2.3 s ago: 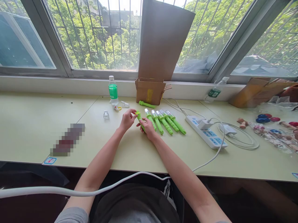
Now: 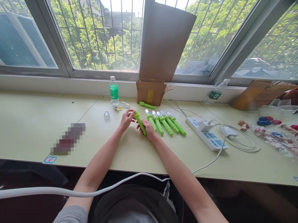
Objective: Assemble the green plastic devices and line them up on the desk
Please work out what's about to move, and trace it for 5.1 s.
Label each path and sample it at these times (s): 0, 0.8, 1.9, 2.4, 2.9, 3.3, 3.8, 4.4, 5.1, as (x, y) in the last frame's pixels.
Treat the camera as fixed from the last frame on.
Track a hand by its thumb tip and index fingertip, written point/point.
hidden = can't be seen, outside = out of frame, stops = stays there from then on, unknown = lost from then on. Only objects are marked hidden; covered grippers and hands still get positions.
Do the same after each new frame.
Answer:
green plastic handle: (141, 123) (140, 123) (140, 123) (140, 123) (140, 124) (139, 124) (136, 124) stops
small white plastic insert: (116, 108) (116, 108) (117, 110) (118, 112) (126, 112) (126, 112) (126, 114) (125, 119) (127, 116)
left hand: (135, 112)/(135, 112) (129, 116)/(125, 111) (128, 115)/(123, 111) (128, 118)/(125, 115) (123, 113)/(127, 108) (121, 109)/(122, 106) (122, 108)/(123, 111) (127, 112)/(125, 118) (130, 112)/(126, 111)
right hand: (141, 120)/(137, 123) (142, 120)/(137, 123) (141, 120)/(137, 123) (141, 120)/(137, 123) (141, 120)/(137, 123) (140, 121)/(136, 124) (136, 124)/(135, 127) (134, 128)/(135, 131) (135, 126)/(137, 125)

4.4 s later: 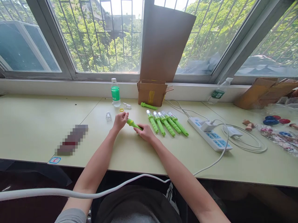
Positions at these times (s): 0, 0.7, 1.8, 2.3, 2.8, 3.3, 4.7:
clear plastic cap: (109, 116) (109, 116) (109, 116) (108, 116) (114, 112) (117, 109) (126, 114)
small white plastic insert: (126, 120) (128, 117) (128, 115) (128, 113) (128, 114) (127, 115) hidden
left hand: (128, 113)/(126, 119) (131, 113)/(127, 112) (122, 109)/(124, 111) (114, 118)/(115, 118) (119, 111)/(115, 110) (120, 109)/(116, 106) (129, 111)/(126, 110)
right hand: (135, 129)/(136, 132) (136, 126)/(138, 125) (137, 125)/(137, 129) (137, 125)/(137, 129) (137, 125)/(136, 128) (136, 126)/(135, 128) (137, 126)/(138, 126)

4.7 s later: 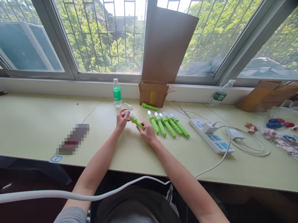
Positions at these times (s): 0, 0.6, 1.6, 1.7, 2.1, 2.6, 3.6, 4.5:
left hand: (130, 112)/(128, 110) (131, 112)/(128, 110) (131, 112)/(131, 110) (131, 111)/(131, 110) (131, 112)/(129, 112) (130, 112)/(130, 110) (132, 113)/(132, 115) (133, 114)/(133, 115)

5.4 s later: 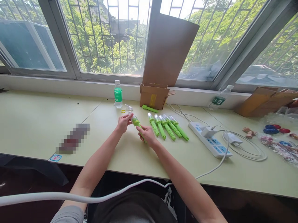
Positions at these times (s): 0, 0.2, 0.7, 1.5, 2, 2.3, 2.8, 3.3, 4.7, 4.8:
green plastic handle: (139, 126) (141, 130) (140, 126) (140, 130) (140, 125) (139, 125) (139, 131) (140, 131) (145, 123) (145, 123)
clear plastic cap: (133, 116) (133, 116) (134, 117) (133, 116) (135, 116) (134, 117) (134, 117) (134, 116) (143, 117) (143, 117)
left hand: (133, 114)/(133, 116) (132, 113)/(134, 113) (134, 115)/(134, 116) (133, 114)/(133, 115) (133, 114)/(135, 115) (134, 114)/(135, 116) (134, 114)/(135, 115) (134, 113)/(135, 114) (134, 122)/(134, 121) (133, 122)/(132, 119)
right hand: (137, 127)/(136, 130) (139, 125)/(136, 129) (139, 128)/(141, 125) (139, 125)/(137, 129) (139, 126)/(139, 128) (139, 128)/(139, 127) (139, 126)/(137, 129) (139, 126)/(136, 128) (144, 129)/(145, 124) (143, 128)/(144, 123)

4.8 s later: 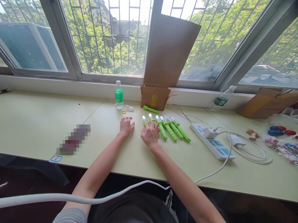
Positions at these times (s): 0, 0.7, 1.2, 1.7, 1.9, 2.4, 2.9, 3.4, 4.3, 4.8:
green plastic handle: (151, 110) (151, 110) (151, 110) (150, 107) (149, 107) (149, 108) (148, 103) (136, 128) stops
small yellow ring: (124, 112) (124, 112) (124, 112) (124, 112) (124, 112) (124, 112) (126, 114) (130, 119) stops
left hand: (134, 123)/(133, 120) (133, 123)/(129, 118) (132, 120)/(128, 117) (131, 119)/(128, 115) (131, 119)/(128, 116) (130, 118)/(127, 113) (130, 117)/(127, 116) (129, 119)/(129, 120) (133, 122)/(132, 125) (131, 121)/(132, 121)
right hand: (145, 129)/(145, 123) (147, 122)/(147, 120) (151, 112)/(152, 111) (152, 112)/(152, 110) (152, 112)/(151, 111) (152, 112)/(153, 109) (151, 108)/(152, 104) (138, 134)/(137, 131) stops

